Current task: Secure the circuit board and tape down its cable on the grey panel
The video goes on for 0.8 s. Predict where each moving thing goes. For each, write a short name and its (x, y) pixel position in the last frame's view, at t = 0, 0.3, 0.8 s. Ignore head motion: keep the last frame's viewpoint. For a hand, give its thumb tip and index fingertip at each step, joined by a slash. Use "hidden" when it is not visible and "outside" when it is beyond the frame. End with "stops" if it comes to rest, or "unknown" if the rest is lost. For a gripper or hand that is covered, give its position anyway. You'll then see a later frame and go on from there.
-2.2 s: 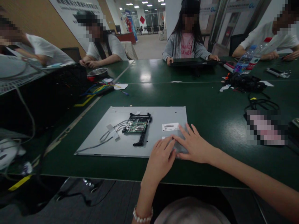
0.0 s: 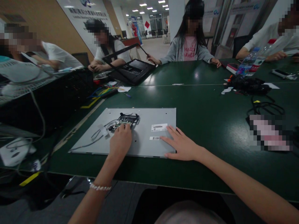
green circuit board with black bracket and cable: (124, 123) (93, 124) (116, 122)
left hand: (128, 130)/(128, 127) (91, 120)/(89, 120) (121, 132)/(121, 129)

